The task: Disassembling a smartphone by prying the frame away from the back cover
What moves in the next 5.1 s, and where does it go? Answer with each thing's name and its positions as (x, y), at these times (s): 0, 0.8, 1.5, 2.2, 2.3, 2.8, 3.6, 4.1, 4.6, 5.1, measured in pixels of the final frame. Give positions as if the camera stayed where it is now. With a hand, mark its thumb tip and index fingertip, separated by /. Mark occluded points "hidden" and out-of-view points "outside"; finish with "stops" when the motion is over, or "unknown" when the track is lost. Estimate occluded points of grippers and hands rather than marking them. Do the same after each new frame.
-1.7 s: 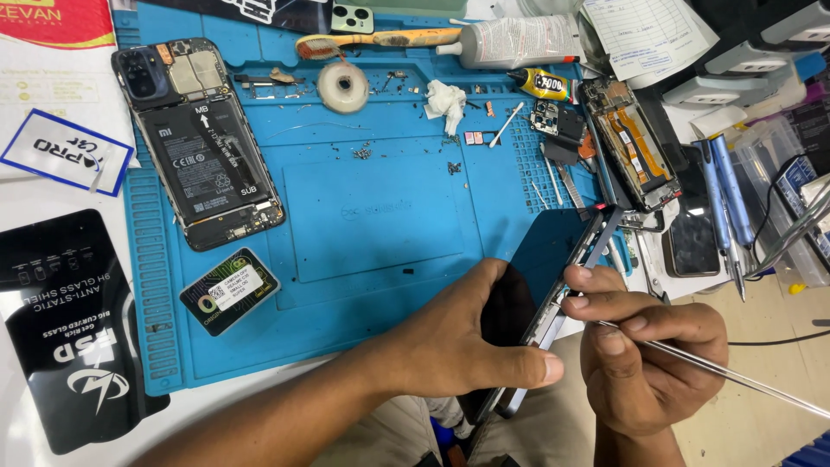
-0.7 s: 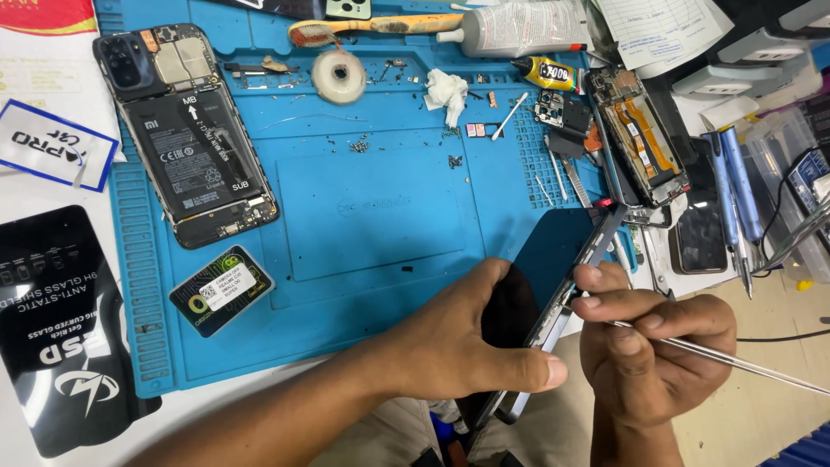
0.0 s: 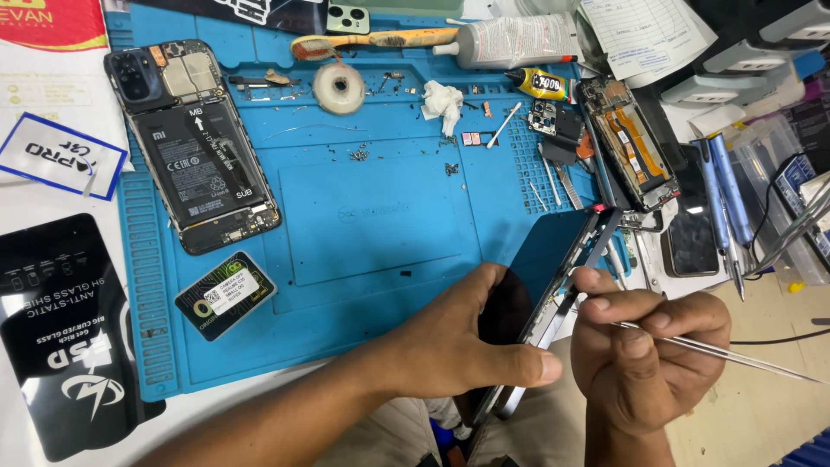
black smartphone with loose frame: (534, 309) (502, 264) (504, 260) (510, 256) (507, 255) (497, 251) (521, 282) (506, 291) (540, 237) (528, 278)
metal tweezers: (720, 353) (608, 245) (606, 221) stops
left hand: (551, 365)/(528, 310) (531, 305)/(515, 244) (533, 314)/(512, 253) (537, 317)/(511, 241) (533, 314)/(508, 243) (536, 297)/(510, 259) (559, 354)/(538, 280) (508, 376)/(524, 243) (500, 370)/(512, 240) (557, 341)/(531, 267)
right hand: (633, 335)/(658, 327) (578, 292)/(583, 304) (584, 270)/(590, 278) (502, 354)/(515, 262) (506, 353)/(516, 262) (484, 361)/(508, 270) (538, 298)/(575, 274) unknown

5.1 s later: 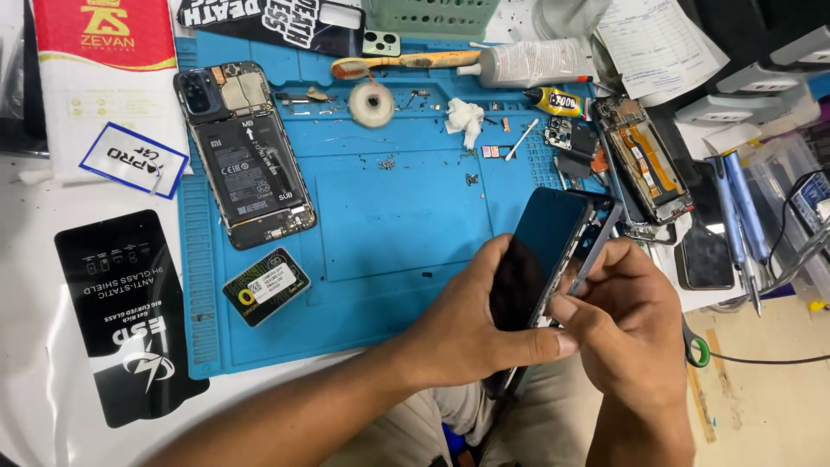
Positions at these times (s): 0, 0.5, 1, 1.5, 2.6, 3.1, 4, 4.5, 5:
black smartphone with loose frame: (545, 283) (546, 281) (548, 283) (546, 279) (551, 285) (551, 286) (529, 263) (519, 255) (521, 262)
left hand: (571, 339)/(547, 273) (571, 336)/(550, 261) (572, 337)/(551, 259) (571, 340)/(521, 241) (576, 345)/(546, 263) (575, 348)/(546, 266) (565, 310)/(540, 259) (561, 318)/(532, 248) (567, 324)/(535, 252)
right hand: (559, 301)/(582, 277) (562, 297)/(583, 273) (563, 298)/(588, 278) (562, 294)/(588, 277) (566, 304)/(591, 286) (564, 306)/(590, 288) (525, 357)/(546, 272) (524, 353)/(536, 274) (523, 358)/(534, 280)

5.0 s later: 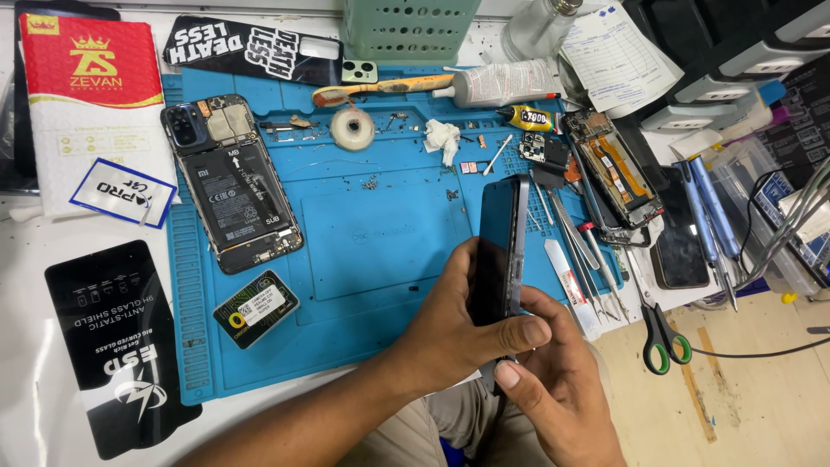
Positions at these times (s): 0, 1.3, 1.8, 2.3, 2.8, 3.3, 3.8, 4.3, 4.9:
black smartphone with loose frame: (499, 272) (481, 282) (467, 265) (464, 260) (470, 263) (519, 354) (514, 370) (510, 358) (517, 354)
left hand: (541, 329)/(512, 262) (497, 294)/(502, 259) (486, 271)/(497, 255) (478, 273)/(497, 251) (487, 279)/(512, 261) (519, 374)/(558, 390) (516, 383)/(556, 406) (521, 380)/(545, 407) (533, 329)/(550, 374)
right hand: (505, 364)/(514, 289) (478, 392)/(505, 294) (508, 370)/(537, 309) (490, 372)/(491, 366) (484, 387)/(466, 408) (548, 251)/(518, 256) (552, 267)/(536, 298) (534, 310)/(534, 299) (544, 299)/(549, 288)

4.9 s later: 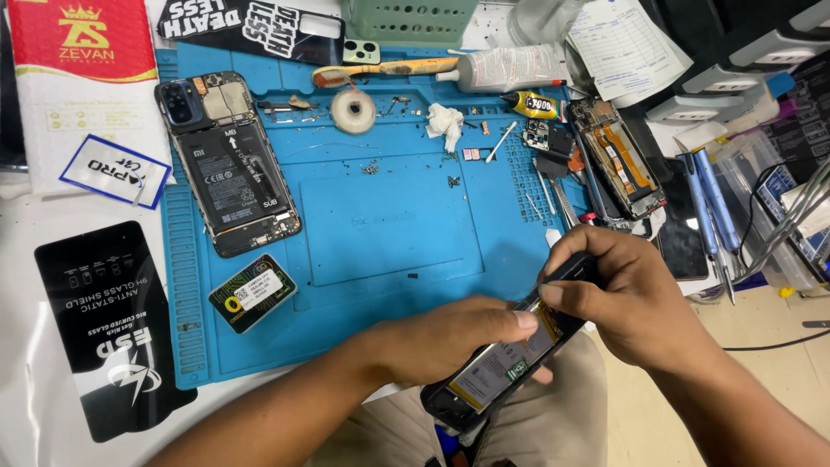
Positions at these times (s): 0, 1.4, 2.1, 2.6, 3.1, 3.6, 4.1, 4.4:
black smartphone with loose frame: (516, 344) (559, 293) (551, 272) (538, 252) (518, 225) (514, 223) (516, 226) (520, 229)
left hand: (533, 319)/(549, 364) (522, 288)/(491, 320) (497, 257)/(507, 292) (483, 240)/(500, 274) (464, 226)/(481, 260) (459, 226)/(487, 246) (454, 228)/(477, 262) (463, 232)/(490, 254)
right hand: (544, 289)/(550, 278) (588, 245)/(599, 230) (626, 266)/(597, 298) (566, 284)/(551, 307) (504, 322)/(483, 334) (491, 327)/(476, 341) (472, 318)/(457, 354) (472, 322)/(474, 370)

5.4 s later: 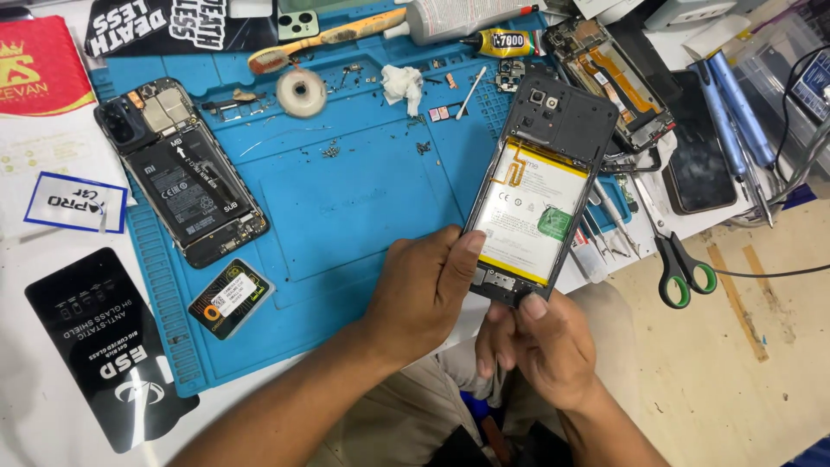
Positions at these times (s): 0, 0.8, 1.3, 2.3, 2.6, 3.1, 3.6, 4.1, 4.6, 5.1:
black smartphone with loose frame: (537, 192) (492, 224) (540, 275) (504, 199) (513, 211) (512, 229) (476, 256) (475, 263) (482, 263) (486, 260)
left hand: (476, 239)/(463, 278) (507, 268)/(493, 230) (533, 330)/(523, 277) (483, 270)/(483, 188) (503, 304)/(493, 197) (466, 256)/(459, 188) (483, 250)/(425, 128) (484, 255)/(450, 145) (445, 235)/(445, 141) (431, 232)/(440, 140)
right hand: (533, 297)/(491, 328) (529, 325)/(505, 324) (631, 239)/(619, 281) (488, 249)/(465, 189) (531, 243)/(481, 187) (563, 251)/(543, 271) (519, 285)/(492, 294) (525, 287)/(471, 258) (531, 281)/(512, 290) (551, 272)/(532, 284)

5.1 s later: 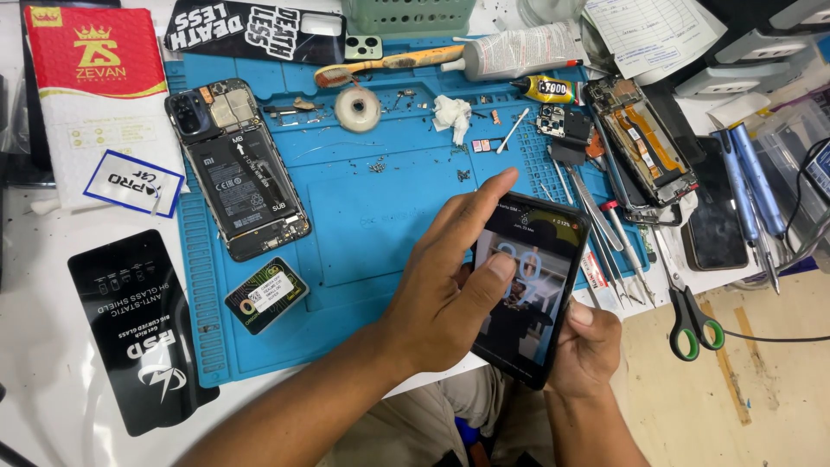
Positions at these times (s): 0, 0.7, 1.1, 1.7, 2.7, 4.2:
black smartphone with loose frame: (525, 288) (535, 298) (519, 282) (541, 300) (518, 266) (526, 277)
left hand: (502, 256)/(509, 172) (493, 227)/(514, 225) (479, 210)/(462, 248) (536, 296)/(518, 181) (522, 261)/(472, 213) (487, 209)/(498, 221)
right hand: (578, 307)/(557, 316) (602, 300)/(507, 262) (538, 359)/(485, 301) (575, 354)/(531, 313) (561, 291)/(552, 261) (585, 279)/(563, 268)

